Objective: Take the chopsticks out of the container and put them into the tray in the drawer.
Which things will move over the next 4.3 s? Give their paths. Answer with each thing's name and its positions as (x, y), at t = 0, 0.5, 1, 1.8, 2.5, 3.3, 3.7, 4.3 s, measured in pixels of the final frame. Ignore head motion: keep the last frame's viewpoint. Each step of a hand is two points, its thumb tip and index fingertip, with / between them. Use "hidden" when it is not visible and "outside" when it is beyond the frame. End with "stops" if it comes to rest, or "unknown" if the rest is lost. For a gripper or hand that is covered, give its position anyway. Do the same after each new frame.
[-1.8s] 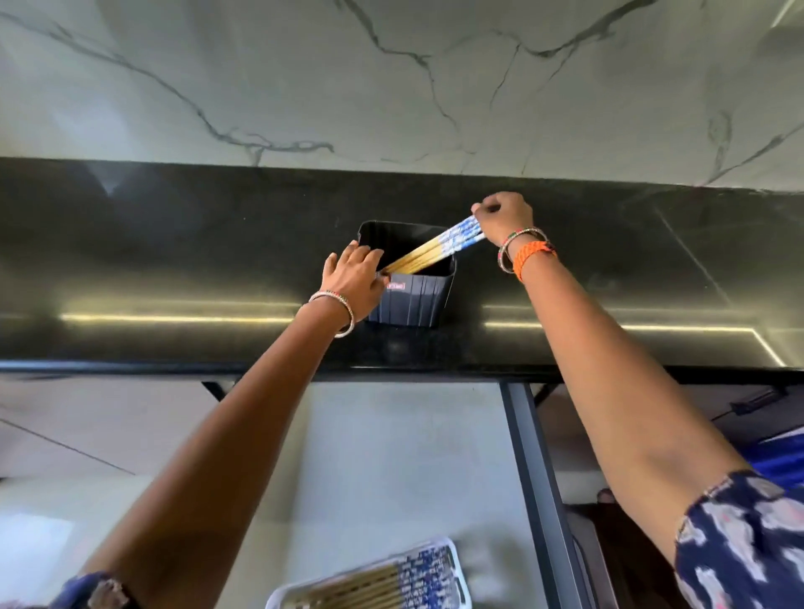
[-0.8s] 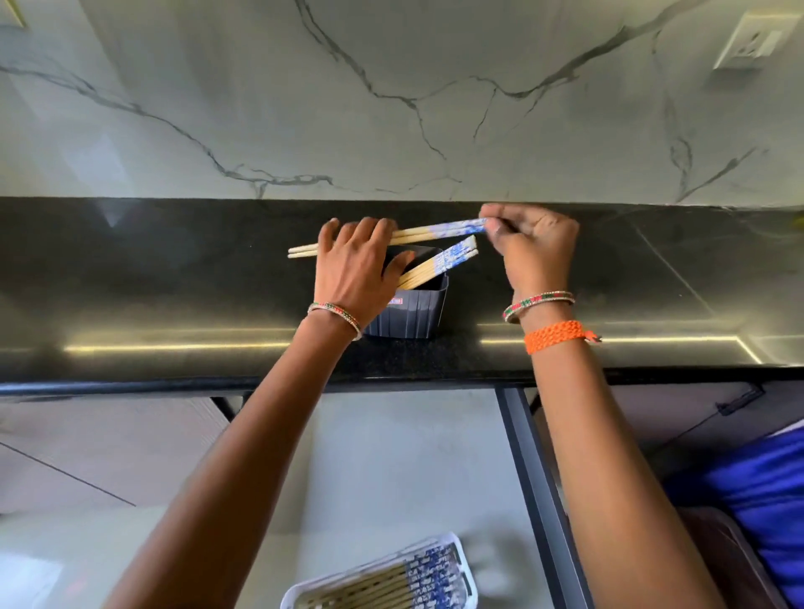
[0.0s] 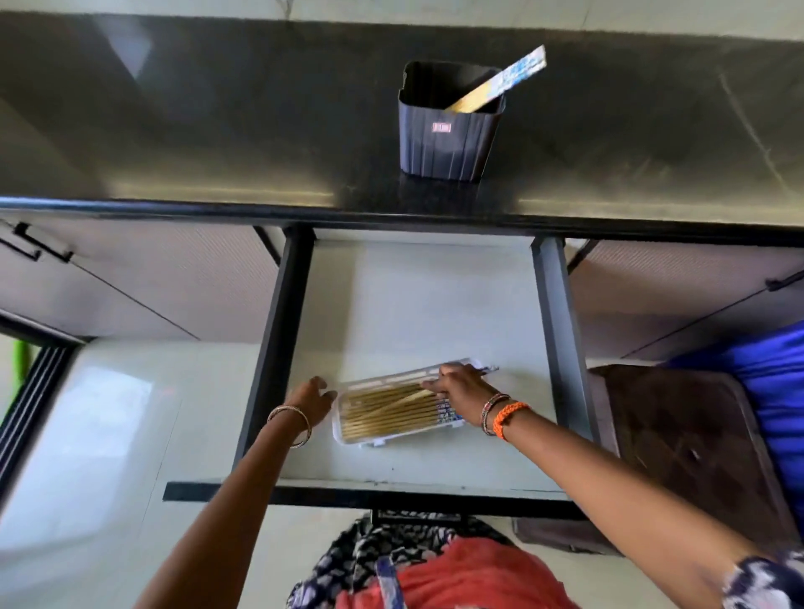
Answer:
pair of wooden chopsticks with blue-patterned ends: (421, 394) (401, 403) hidden hidden hidden hidden hidden hidden
pair of wooden chopsticks with blue-patterned ends: hidden hidden hidden (470, 92) outside (395, 374) (403, 392) hidden
left hand: (330, 395)/(321, 393) (333, 403)/(339, 413) (332, 396)/(341, 401) (421, 111)/(409, 67) (460, 53)/outside (376, 373)/(362, 373) (328, 412)/(332, 414) (332, 396)/(329, 384)
right hand: (451, 388)/(421, 381) (418, 395)/(422, 404) (417, 384)/(398, 376) (527, 45)/(527, 58) outside (433, 374)/(415, 365) (435, 388)/(417, 381) (420, 381)/(408, 381)

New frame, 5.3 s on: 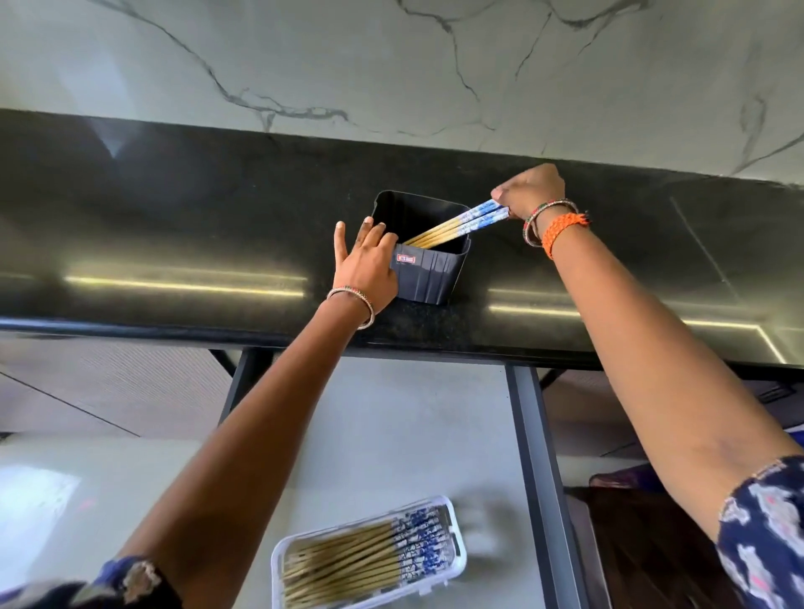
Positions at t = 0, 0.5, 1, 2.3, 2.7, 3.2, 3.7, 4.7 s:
pair of wooden chopsticks with blue-patterned ends: (446, 226) (440, 220) (371, 527) hidden hidden hidden hidden hidden
pair of wooden chopsticks with blue-patterned ends: (447, 236) (447, 236) (447, 236) (447, 236) (440, 240) (461, 249) (375, 543) hidden
left hand: (382, 267)/(393, 235) (414, 243)/(410, 188) (357, 538)/(356, 524) (360, 368)/(367, 339) (402, 268)/(401, 230) (453, 275)/(448, 234) (365, 555)/(347, 550) (286, 603)/(269, 562)
right hand: (500, 192)/(500, 194) (554, 188)/(544, 183) (387, 538)/(368, 529) (459, 337)/(447, 331) (493, 207)/(492, 208) (575, 216)/(567, 202) (388, 559)/(383, 552) (406, 537)/(390, 522)

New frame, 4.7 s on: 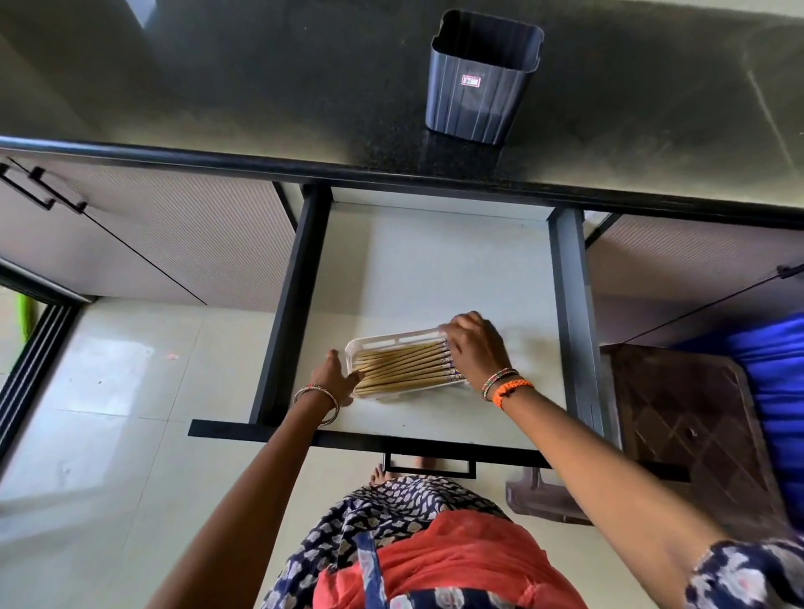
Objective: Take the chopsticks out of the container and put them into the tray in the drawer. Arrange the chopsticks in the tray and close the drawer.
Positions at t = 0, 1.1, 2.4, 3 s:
white plastic tray: (418, 362) (437, 376) (437, 376) hidden
kitchen drawer with black sides: (431, 320) (431, 320) (444, 228) (444, 210)
left hand: (360, 379)/(342, 356) (431, 447)/(425, 415) (417, 226)/(420, 160) (402, 194)/(417, 167)
right hand: (456, 339)/(442, 329) (479, 431)/(463, 408) (477, 227)/(498, 158) (486, 205)/(485, 174)

